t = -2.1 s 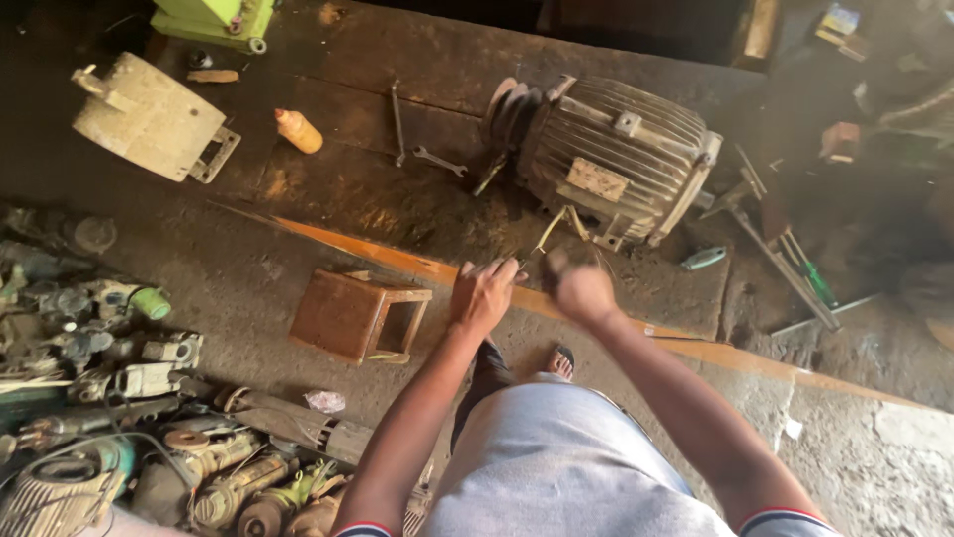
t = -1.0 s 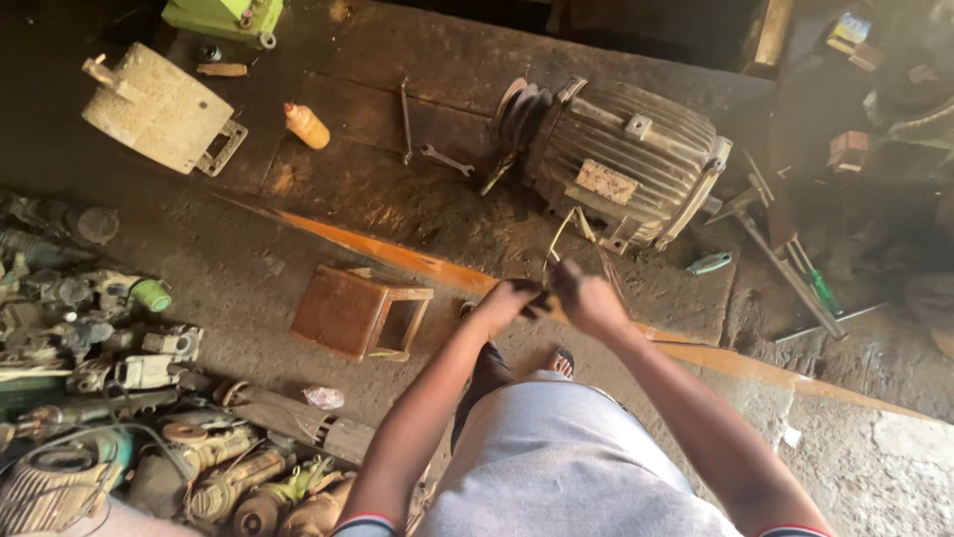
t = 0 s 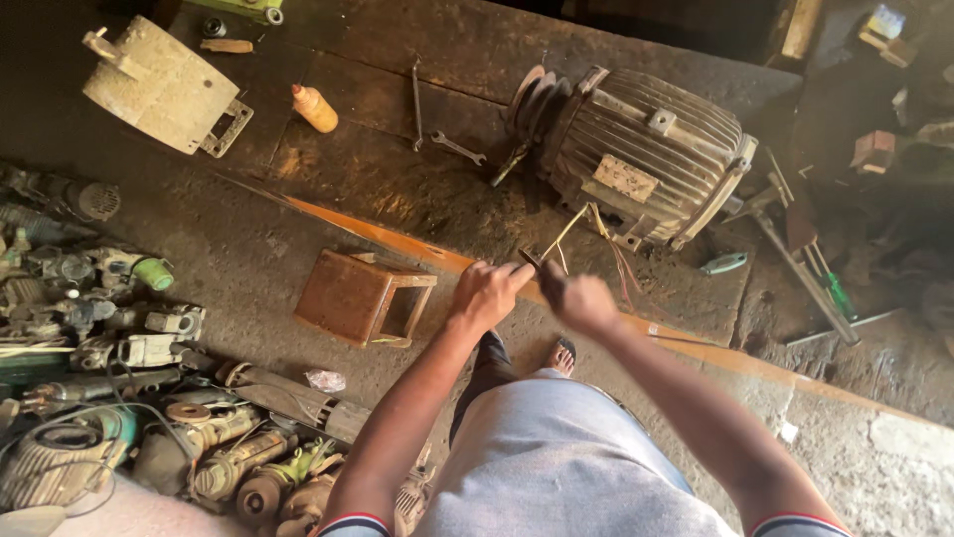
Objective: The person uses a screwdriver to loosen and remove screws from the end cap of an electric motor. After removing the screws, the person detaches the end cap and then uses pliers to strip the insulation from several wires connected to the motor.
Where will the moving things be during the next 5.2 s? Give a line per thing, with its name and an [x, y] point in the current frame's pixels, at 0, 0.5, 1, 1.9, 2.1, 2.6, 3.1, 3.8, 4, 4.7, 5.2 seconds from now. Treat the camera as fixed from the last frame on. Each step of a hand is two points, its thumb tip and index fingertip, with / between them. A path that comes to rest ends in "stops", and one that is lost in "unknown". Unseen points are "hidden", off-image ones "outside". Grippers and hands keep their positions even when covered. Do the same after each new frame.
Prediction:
flat metal scraper blade: [537, 265] [576, 231] [571, 253] [559, 244] [562, 266] [694, 242] [721, 275] [617, 263] [610, 262] [582, 244] [589, 246]
yellow-sleeved copper motor lead: [553, 245] [537, 240] [555, 244] [549, 239] [547, 241] [542, 240] [557, 185] [515, 183] stops
yellow-sleeved copper motor lead: [608, 240] [608, 240] [608, 240] [608, 240] [608, 240] [608, 240] [608, 240] [560, 216] [564, 212] [550, 214] [552, 217]
left hand: [511, 271]/[531, 269] [516, 273]/[516, 264] [509, 284]/[524, 270] [526, 269]/[519, 270] [524, 266]/[517, 269] [585, 287]/[573, 295] [567, 182]/[554, 187] [564, 238]/[563, 239] [575, 243]/[566, 238] [519, 263]/[527, 262] [521, 268]/[523, 273]
right hand: [553, 275]/[560, 267] [573, 257]/[582, 251] [559, 284]/[564, 264] [559, 279]/[570, 267] [551, 279]/[559, 267] [687, 263]/[680, 267] [709, 302]/[701, 305] [614, 288]/[611, 289] [606, 290]/[604, 292] [569, 258]/[577, 256] [577, 271]/[580, 253]

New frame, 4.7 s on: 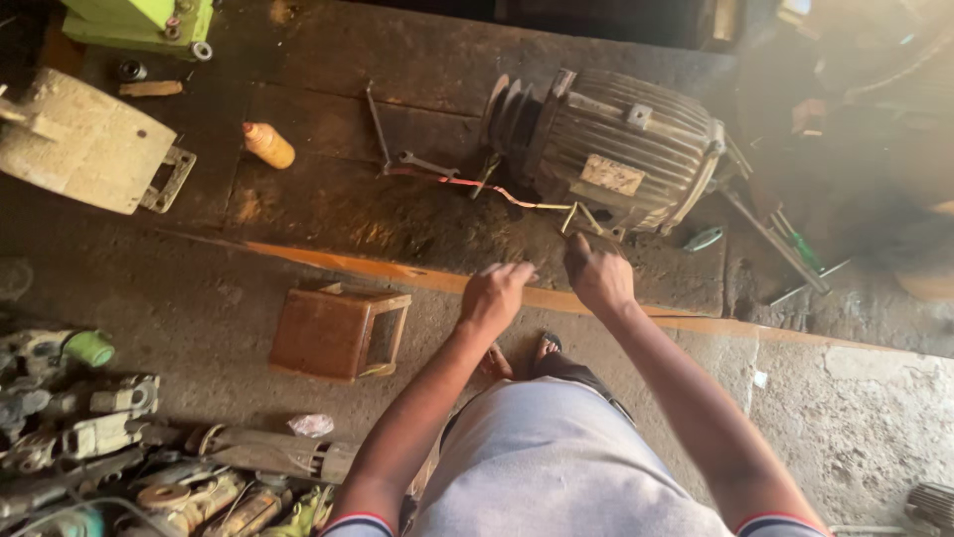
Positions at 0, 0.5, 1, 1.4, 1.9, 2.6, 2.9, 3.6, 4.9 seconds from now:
flat metal scraper blade: [575, 243] [583, 244] [550, 276] [567, 253] [597, 239] [584, 278] [629, 283] [587, 241] [597, 237]
yellow-sleeved copper motor lead: [563, 230] [567, 232] [557, 237] [560, 231] [564, 231] [575, 249] [575, 240] [568, 232] [564, 234]
left hand: [516, 272]/[523, 269] [519, 277]/[522, 281] [505, 279]/[519, 266] [510, 280]/[519, 275] [529, 274]/[536, 272] [520, 246]/[516, 254] [553, 260]/[570, 270] [526, 283]/[526, 286] [520, 277]/[530, 273]
right hand: [565, 259]/[572, 256] [574, 271]/[574, 252] [566, 275]/[573, 267] [569, 281]/[578, 284] [583, 257]/[591, 252] [576, 299]/[575, 294] [629, 291]/[628, 286] [573, 273]/[581, 271] [589, 261]/[589, 245]

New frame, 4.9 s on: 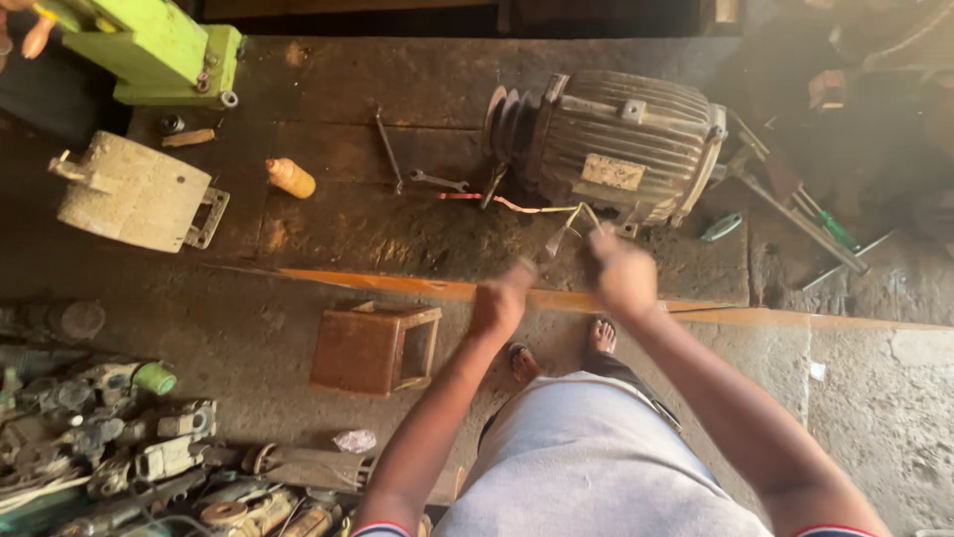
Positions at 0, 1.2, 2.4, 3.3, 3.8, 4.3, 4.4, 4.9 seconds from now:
flat metal scraper blade: [593, 236] [633, 244] [571, 262] [573, 220] [555, 266] [555, 267] [553, 269] [555, 261]
yellow-sleeved copper motor lead: [559, 236] [551, 210] [556, 236] [538, 236] [550, 232] [552, 230] [554, 237] [551, 238]
left hand: [524, 282]/[533, 278] [546, 211]/[544, 214] [520, 278]/[533, 271] [540, 274]/[546, 264] [516, 281]/[533, 267] [533, 280]/[542, 266] [547, 281]/[545, 269] [513, 284]/[533, 267]
right hand: [588, 259]/[586, 244] [632, 266]/[636, 263] [568, 276]/[575, 263] [581, 254]/[582, 238] [558, 267]/[563, 257] [563, 269]/[567, 262] [567, 273]/[569, 264] [563, 269]/[562, 254]

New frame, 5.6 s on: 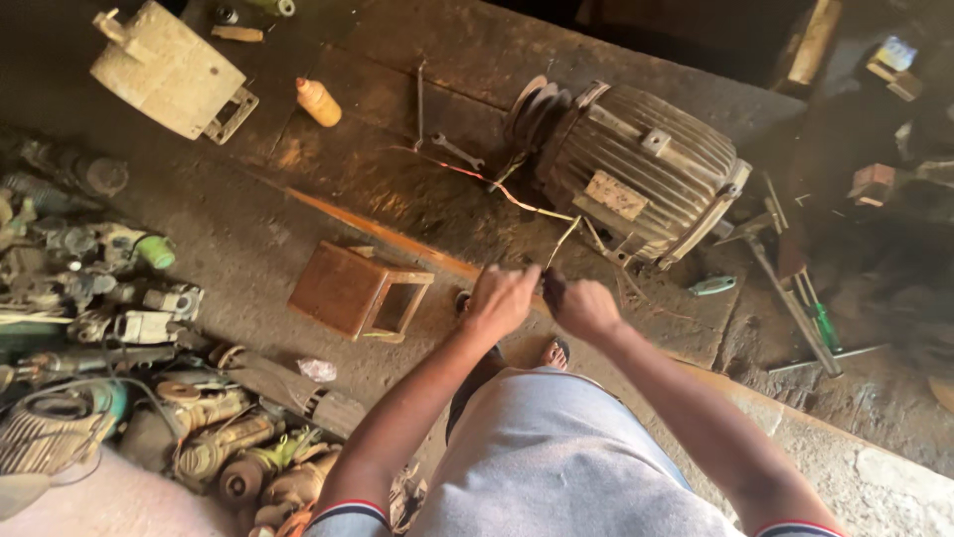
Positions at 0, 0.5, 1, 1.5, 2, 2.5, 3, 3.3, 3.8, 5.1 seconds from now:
flat metal scraper blade: [547, 279] [563, 256] [569, 246] [586, 243] [537, 268] [656, 266] [662, 286] [624, 274] [577, 266] [581, 258]
yellow-sleeved copper motor lead: [558, 246] [555, 240] [558, 233] [562, 238] [554, 244] [554, 245] [560, 213] [530, 218] stops
yellow-sleeved copper motor lead: [601, 243] [601, 243] [601, 243] [601, 243] [601, 243] [601, 243] [601, 243] [596, 242] [573, 241] [566, 242]
left hand: [530, 280]/[534, 275] [506, 271]/[524, 264] [512, 272]/[527, 263] [557, 254]/[548, 250] [526, 267]/[524, 266] [551, 289]/[541, 278] [562, 211]/[548, 221] [606, 262]/[602, 265] [531, 285]/[538, 272] [529, 286]/[529, 288]
right hand: [559, 287]/[565, 281] [555, 273]/[567, 271] [550, 271]/[558, 260] [590, 263]/[597, 250] [557, 279]/[563, 262] [650, 290]/[645, 279] [660, 313]/[659, 308] [630, 302]/[624, 301] [579, 280]/[577, 274] [568, 293]/[569, 280]

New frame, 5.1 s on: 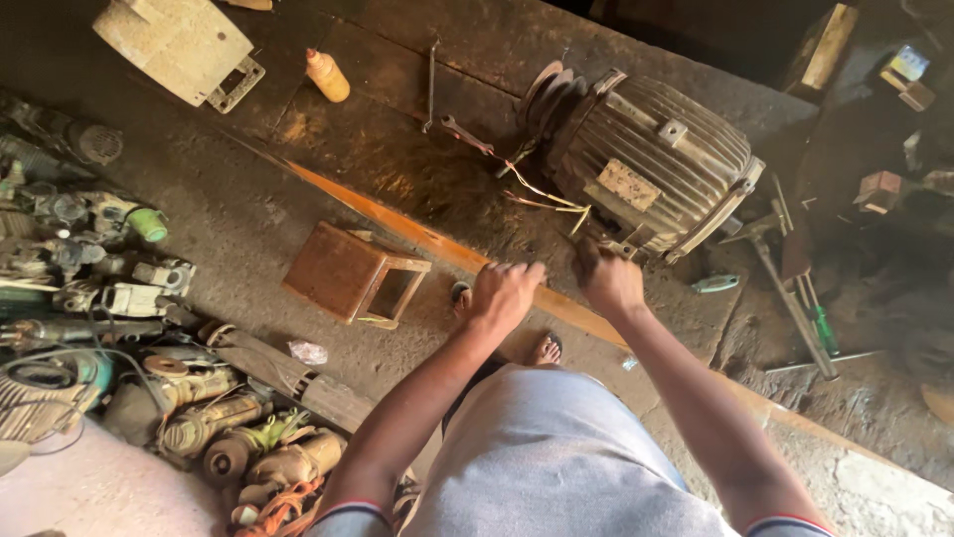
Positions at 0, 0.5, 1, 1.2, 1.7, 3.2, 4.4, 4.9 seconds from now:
flat metal scraper blade: [586, 251] [598, 241] [574, 255] [572, 267] [599, 232] [606, 226] [547, 286] [556, 264]
yellow-sleeved copper motor lead: [574, 231] [570, 238] [572, 234] [566, 237] [553, 236] [555, 234] [565, 237] [565, 229]
left hand: [533, 277]/[532, 279] [523, 267]/[533, 259] [514, 274]/[530, 266] [517, 277]/[533, 270] [525, 277]/[541, 269] [531, 267]/[538, 268] [527, 281]/[529, 276] [513, 259]/[520, 260]
right hand: [571, 286]/[573, 273] [588, 257]/[592, 250] [560, 280]/[562, 271] [558, 279]/[563, 267] [583, 254]/[596, 250] [597, 247]/[607, 240] [559, 281]/[564, 279] [560, 277]/[570, 251]

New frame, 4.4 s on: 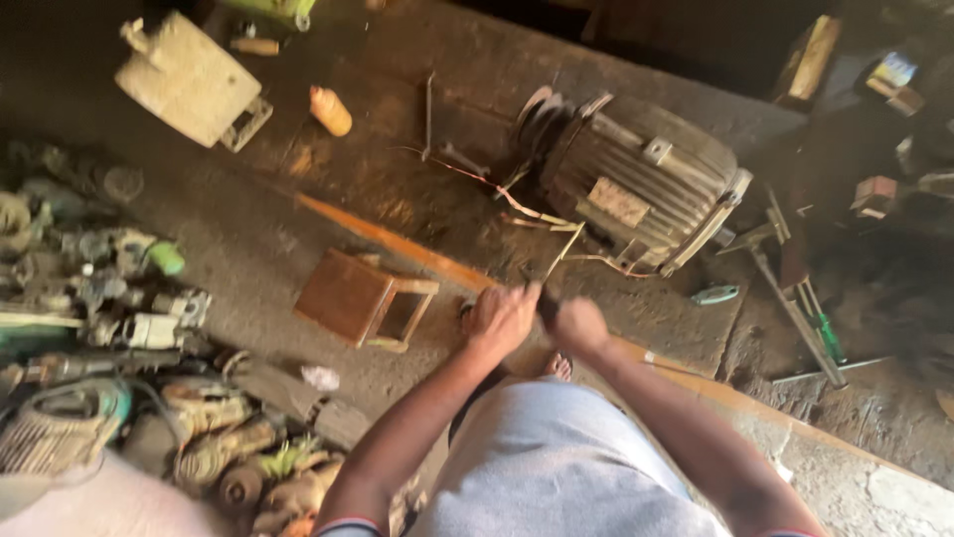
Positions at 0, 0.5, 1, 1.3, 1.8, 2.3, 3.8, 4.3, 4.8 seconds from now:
flat metal scraper blade: [546, 303] [554, 282] [535, 288] [543, 283] [566, 268] [573, 273] [565, 280] [555, 294] [533, 304]
left hand: [525, 299]/[527, 293] [510, 278]/[518, 279] [512, 289]/[515, 286] [534, 303]/[538, 299] [512, 283]/[529, 280] [519, 288]/[520, 280] [517, 306]/[510, 309] [511, 298]/[516, 298] [517, 304]/[518, 303]
right hand: [557, 298]/[562, 296] [558, 294]/[566, 268] [550, 297]/[554, 286] [557, 302]/[560, 292] [554, 290]/[561, 269] [570, 279]/[572, 276] [560, 306]/[564, 298] [560, 287]/[571, 279] [553, 304]/[557, 300]

